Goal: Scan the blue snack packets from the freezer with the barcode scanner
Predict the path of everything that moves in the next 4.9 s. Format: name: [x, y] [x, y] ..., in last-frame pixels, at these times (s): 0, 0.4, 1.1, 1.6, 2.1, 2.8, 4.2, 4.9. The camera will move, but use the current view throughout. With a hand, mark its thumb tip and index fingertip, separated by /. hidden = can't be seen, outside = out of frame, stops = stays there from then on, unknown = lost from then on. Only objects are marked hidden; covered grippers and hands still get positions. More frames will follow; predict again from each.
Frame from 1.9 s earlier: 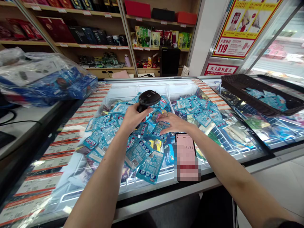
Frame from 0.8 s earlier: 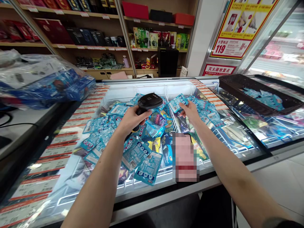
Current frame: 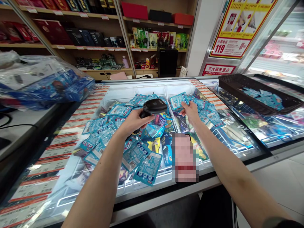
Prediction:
black barcode scanner: [153, 108] [135, 99] [121, 95] [120, 96] [132, 99] [139, 100] [147, 106] [134, 101]
blue snack packet: [179, 101] [187, 101] [182, 102] [182, 102] [182, 102] hidden hidden hidden
blue snack packet: hidden [143, 101] [143, 101] [139, 101] [148, 109] [177, 98] [181, 100] [192, 99]
left hand: [155, 118]/[149, 121] [141, 107]/[139, 110] [130, 103]/[128, 106] [128, 103]/[126, 108] [138, 107]/[135, 110] [143, 109]/[139, 114] [150, 115]/[145, 120] [140, 109]/[136, 114]
right hand: [181, 101]/[184, 101] [189, 102]/[194, 99] [158, 104]/[158, 99] [142, 103]/[145, 97] [151, 114]/[154, 106] [179, 98]/[182, 102] [184, 101]/[185, 104] [197, 99]/[202, 97]

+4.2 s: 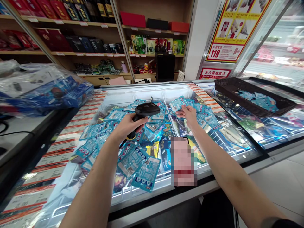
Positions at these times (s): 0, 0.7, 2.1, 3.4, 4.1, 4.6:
black barcode scanner: [145, 111] [132, 106] [134, 108] [144, 113] [135, 108] [135, 108]
blue snack packet: [178, 104] [189, 103] [190, 104] [190, 104] hidden hidden
blue snack packet: hidden hidden [162, 115] [173, 104] [185, 104] [186, 104]
left hand: [148, 120]/[144, 125] [138, 114]/[135, 119] [139, 115]/[135, 119] [147, 123]/[141, 128] [140, 117]/[136, 122] [140, 117]/[136, 121]
right hand: [181, 105]/[183, 108] [195, 103]/[199, 101] [166, 121]/[165, 108] [179, 105]/[181, 107] [193, 105]/[194, 102] [172, 110]/[169, 104]

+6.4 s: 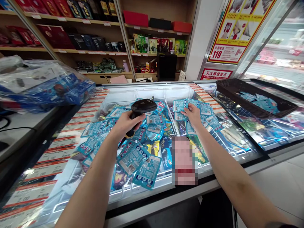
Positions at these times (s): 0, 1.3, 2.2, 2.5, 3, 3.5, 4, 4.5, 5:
black barcode scanner: [142, 108] [146, 111] [147, 111] [142, 108] [141, 108] [138, 106] [135, 106] [140, 108] [148, 114]
blue snack packet: [154, 119] [154, 119] [154, 119] [154, 119] [154, 119] [154, 119] [156, 119] [175, 111] [177, 109]
left hand: [145, 117]/[140, 123] [149, 120]/[144, 125] [150, 120]/[145, 125] [146, 118]/[141, 123] [144, 116]/[140, 122] [142, 115]/[138, 120] [141, 114]/[136, 119] [144, 116]/[142, 120] [150, 123]/[144, 128]
right hand: [183, 107]/[185, 106] [184, 107]/[185, 105] [183, 107]/[185, 102] [189, 106]/[190, 101] [183, 108]/[190, 103] [180, 108]/[178, 104] [160, 125]/[164, 116] [181, 108]/[182, 105] [183, 107]/[184, 105]

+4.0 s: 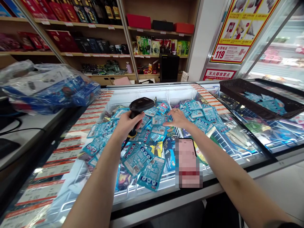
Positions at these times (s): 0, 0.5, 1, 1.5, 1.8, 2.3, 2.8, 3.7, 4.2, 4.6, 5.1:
black barcode scanner: [140, 107] [145, 109] [152, 115] [154, 115] [154, 115] [146, 109] [144, 108] [142, 108] [148, 111] [153, 114] [156, 116]
blue snack packet: [161, 120] [179, 112] [181, 110] [181, 109] [181, 109] [189, 105] [187, 107] [185, 107] hidden hidden hidden
blue snack packet: [158, 129] [158, 129] [158, 129] [158, 129] [158, 129] [158, 129] [158, 129] [162, 126] [180, 109] [180, 108] [182, 107]
left hand: [145, 115]/[141, 120] [148, 117]/[146, 121] [154, 124]/[148, 128] [155, 125]/[148, 130] [155, 125]/[147, 131] [149, 118]/[145, 123] [148, 117]/[144, 121] [146, 116]/[142, 121] [150, 121]/[146, 127] [155, 123]/[149, 128] [157, 126]/[150, 131]
right hand: [163, 126]/[167, 116] [185, 108]/[186, 105] [187, 108]/[188, 106] [188, 108]/[188, 105] [188, 108]/[188, 104] [196, 105]/[196, 103] [193, 107]/[191, 104] [167, 122]/[169, 118] [187, 105]/[188, 107] stops

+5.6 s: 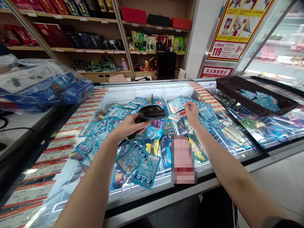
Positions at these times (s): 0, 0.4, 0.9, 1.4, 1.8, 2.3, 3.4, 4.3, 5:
black barcode scanner: [149, 113] [145, 110] [126, 102] [120, 101] [120, 102] [122, 103] [144, 111] [148, 114] [135, 106]
blue snack packet: [177, 104] [180, 103] [188, 102] [185, 103] [185, 104] [185, 104] hidden hidden hidden
blue snack packet: hidden hidden [145, 110] [145, 110] [145, 110] [145, 110] [173, 105] [176, 105] [186, 103]
left hand: [151, 124]/[143, 131] [147, 120]/[142, 124] [133, 111]/[130, 115] [129, 110]/[126, 112] [128, 110]/[125, 112] [129, 110]/[127, 114] [146, 122]/[140, 128] [150, 123]/[142, 129] [141, 115]/[136, 120]
right hand: [184, 103]/[186, 104] [188, 100]/[190, 102] [194, 100]/[195, 99] [188, 105]/[190, 100] [165, 107]/[162, 104] [154, 112]/[154, 111] [180, 105]/[180, 106] [182, 105]/[181, 105] [195, 102]/[193, 100]

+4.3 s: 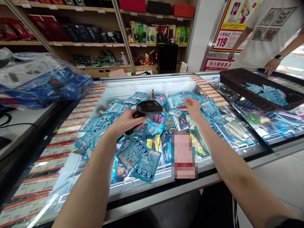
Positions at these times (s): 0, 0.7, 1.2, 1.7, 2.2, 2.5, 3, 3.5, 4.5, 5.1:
black barcode scanner: [147, 109] [134, 100] [123, 97] [118, 98] [120, 99] [122, 99] [124, 100] [136, 104] [145, 109] [122, 98]
blue snack packet: [177, 100] [187, 97] [191, 100] [191, 100] [191, 100] [191, 100] [191, 100] hidden hidden hidden
blue snack packet: hidden hidden hidden [142, 108] [142, 108] [143, 108] [143, 108] [176, 97] [177, 98] [188, 99]
left hand: [149, 119]/[141, 124] [139, 110]/[135, 115] [130, 106]/[128, 110] [127, 106]/[124, 108] [128, 107]/[125, 111] [128, 108]/[127, 111] [130, 108]/[128, 112] [140, 113]/[136, 119] [147, 120]/[140, 125] [131, 108]/[128, 111]
right hand: [183, 100]/[182, 100] [197, 96]/[194, 94] [194, 100]/[198, 96] [172, 105]/[170, 104] [144, 117]/[149, 112] [143, 115]/[149, 111] [151, 106]/[155, 106] [182, 97]/[185, 97] [183, 98]/[186, 97] [196, 97]/[197, 97]

